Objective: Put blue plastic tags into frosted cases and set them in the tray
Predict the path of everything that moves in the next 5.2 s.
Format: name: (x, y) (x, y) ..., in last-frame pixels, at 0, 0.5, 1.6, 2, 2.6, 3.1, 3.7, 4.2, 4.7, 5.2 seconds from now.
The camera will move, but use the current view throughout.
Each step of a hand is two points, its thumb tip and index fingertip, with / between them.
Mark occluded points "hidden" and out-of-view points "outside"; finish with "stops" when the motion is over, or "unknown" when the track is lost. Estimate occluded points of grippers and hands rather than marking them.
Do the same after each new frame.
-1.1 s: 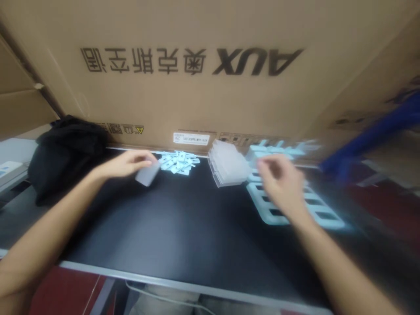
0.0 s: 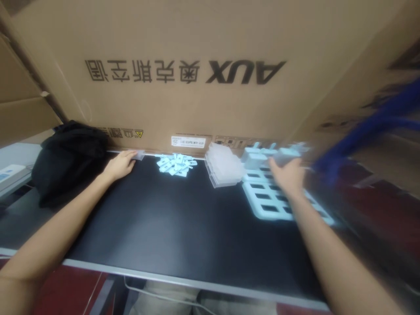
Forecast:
frosted plastic case: (283, 162) (211, 192) (199, 207) (198, 208) (199, 207) (197, 218) (197, 212) (196, 213) (191, 215) (132, 165)
blue slotted lid: (288, 153) (205, 180) (191, 198) (190, 198) (191, 199) (188, 210) (163, 174) (166, 159) hidden hidden
blue plastic stick: (295, 148) (202, 171) (159, 162) (157, 163) (154, 168) hidden hidden hidden hidden hidden
left hand: (134, 161)/(137, 154) (164, 171)/(166, 166) (161, 164)/(164, 154) (157, 167)/(156, 162) (155, 171)/(156, 168) (189, 232)/(198, 204) (166, 189)/(166, 171) (170, 160)/(172, 157) (178, 220)/(192, 206) (132, 157)/(130, 152)
right hand: (268, 159)/(286, 160) (207, 199)/(219, 192) (196, 218)/(204, 207) (196, 219)/(204, 207) (196, 220)/(204, 208) (195, 232)/(192, 209) (197, 226)/(201, 213) (197, 228)/(202, 215) (189, 227)/(196, 214) (195, 215)/(195, 209)

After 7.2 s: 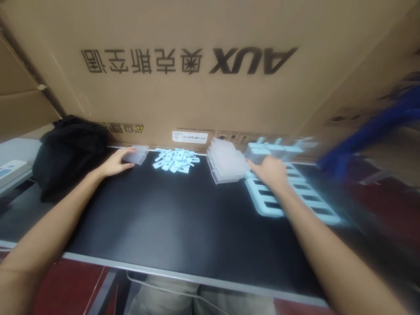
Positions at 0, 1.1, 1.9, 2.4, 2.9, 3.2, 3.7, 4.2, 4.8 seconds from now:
frosted plastic case: (258, 157) (208, 196) (199, 204) (197, 204) (198, 208) (197, 213) (197, 214) (195, 207) (156, 151)
blue slotted lid: (260, 151) (200, 186) (191, 196) (189, 196) (189, 199) (172, 187) (168, 153) hidden hidden
blue plastic stick: (263, 146) (176, 147) (159, 157) (161, 154) hidden hidden hidden hidden hidden
left hand: (136, 164)/(136, 152) (177, 143)/(176, 147) (156, 159)/(159, 159) (158, 157)/(164, 153) (188, 215)/(200, 191) (174, 204)/(180, 183) (167, 155)/(170, 150) (180, 190)/(187, 171) (159, 153)/(163, 143)
right hand: (246, 159)/(264, 161) (202, 205)/(213, 197) (196, 215)/(206, 205) (195, 216)/(205, 206) (194, 220)/(202, 205) (197, 226)/(205, 211) (198, 230)/(204, 215) (193, 221)/(205, 209) (193, 202)/(193, 199)

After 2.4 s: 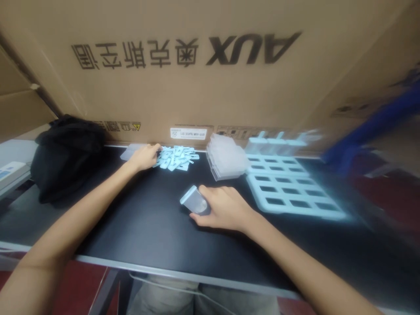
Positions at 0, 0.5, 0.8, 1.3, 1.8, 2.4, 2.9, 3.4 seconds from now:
frosted plastic case: (196, 202) (198, 206) (197, 211) (196, 212) (195, 205) (154, 149) (135, 143) (139, 145)
blue slotted lid: (188, 194) (188, 197) (171, 185) (166, 151) hidden hidden hidden hidden
left hand: (157, 155)/(162, 151) (187, 214)/(198, 189) (172, 203)/(179, 181) (165, 153)/(169, 147) (178, 188)/(185, 168) (155, 151)/(160, 140) (137, 140)/(136, 137) (136, 142)/(135, 143)
right hand: (194, 215)/(205, 204) (193, 218)/(201, 203) (196, 225)/(204, 208) (197, 229)/(204, 213) (192, 219)/(204, 207) (191, 201)/(191, 197) (191, 201)/(197, 207) (191, 201)/(198, 208)

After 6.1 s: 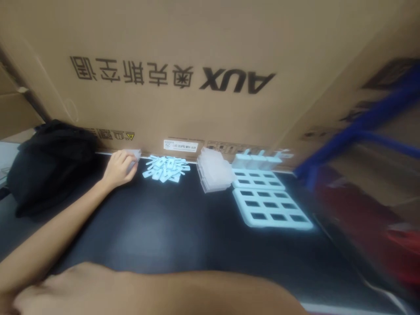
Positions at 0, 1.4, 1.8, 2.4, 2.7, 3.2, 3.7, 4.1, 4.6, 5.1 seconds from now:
frosted plastic case: (272, 165) (276, 166) (296, 163) (198, 207) (195, 213) (194, 217) (192, 221) (189, 222) (190, 215) (189, 206)
blue slotted lid: (274, 159) (278, 159) (304, 152) (190, 200) (186, 208) (184, 211) (166, 178) (164, 163) hidden hidden
blue plastic stick: (278, 154) (284, 154) (309, 143) (182, 183) (167, 154) hidden hidden hidden hidden hidden
left hand: (135, 165)/(136, 163) (156, 189)/(159, 191) (159, 199)/(165, 200) (181, 170)/(178, 174) (166, 152)/(165, 152) (179, 187)/(186, 172) (169, 189)/(173, 173) (170, 163)/(167, 160) (172, 181)/(179, 172) (182, 195)/(185, 194)

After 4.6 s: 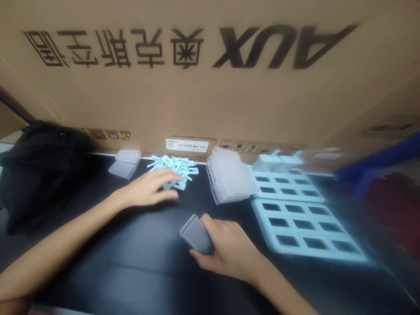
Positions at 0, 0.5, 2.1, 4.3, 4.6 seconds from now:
frosted plastic case: (197, 234) (194, 233) (125, 165) stops
frosted plastic case: (289, 165) (289, 165) (289, 165) (301, 163) (326, 173)
blue slotted lid: (292, 160) (292, 160) (292, 160) (307, 155) (347, 155)
blue plastic stick: (297, 154) (297, 154) (297, 154) (316, 149) (377, 140)
left hand: (175, 195)/(184, 182) (186, 224)/(190, 217) (125, 176)/(125, 165) (161, 228)/(164, 226) (167, 224)/(172, 220)
right hand: (196, 250)/(206, 237) (201, 231)/(203, 227) (199, 231)/(200, 235) (280, 160)/(304, 162) (298, 173)/(315, 173)

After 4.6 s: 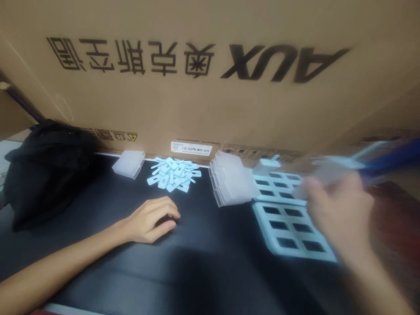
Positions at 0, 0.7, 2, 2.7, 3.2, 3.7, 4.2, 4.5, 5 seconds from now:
frosted plastic case: (324, 179) (208, 240) (194, 252) (194, 251) (194, 245) (123, 155) (122, 217) (122, 219) (124, 209)
blue slotted lid: (343, 163) (199, 225) (184, 236) (177, 165) hidden hidden hidden hidden hidden
blue plastic stick: (369, 150) (168, 164) hidden hidden hidden hidden hidden hidden hidden
left hand: (173, 223)/(178, 220) (173, 165)/(169, 166) (175, 260)/(197, 231) (181, 173)/(179, 163) (182, 256)/(194, 238) (127, 165)/(112, 158) (125, 233)/(120, 219) (112, 242)/(118, 222) (118, 229)/(120, 201)
right hand: (299, 177)/(314, 178) (203, 251)/(212, 241) (190, 271)/(195, 252) (195, 265)/(201, 250) (191, 262)/(200, 248) (196, 242)/(205, 247) (198, 240)/(207, 247) (200, 238)/(209, 246) (202, 237)/(208, 244)

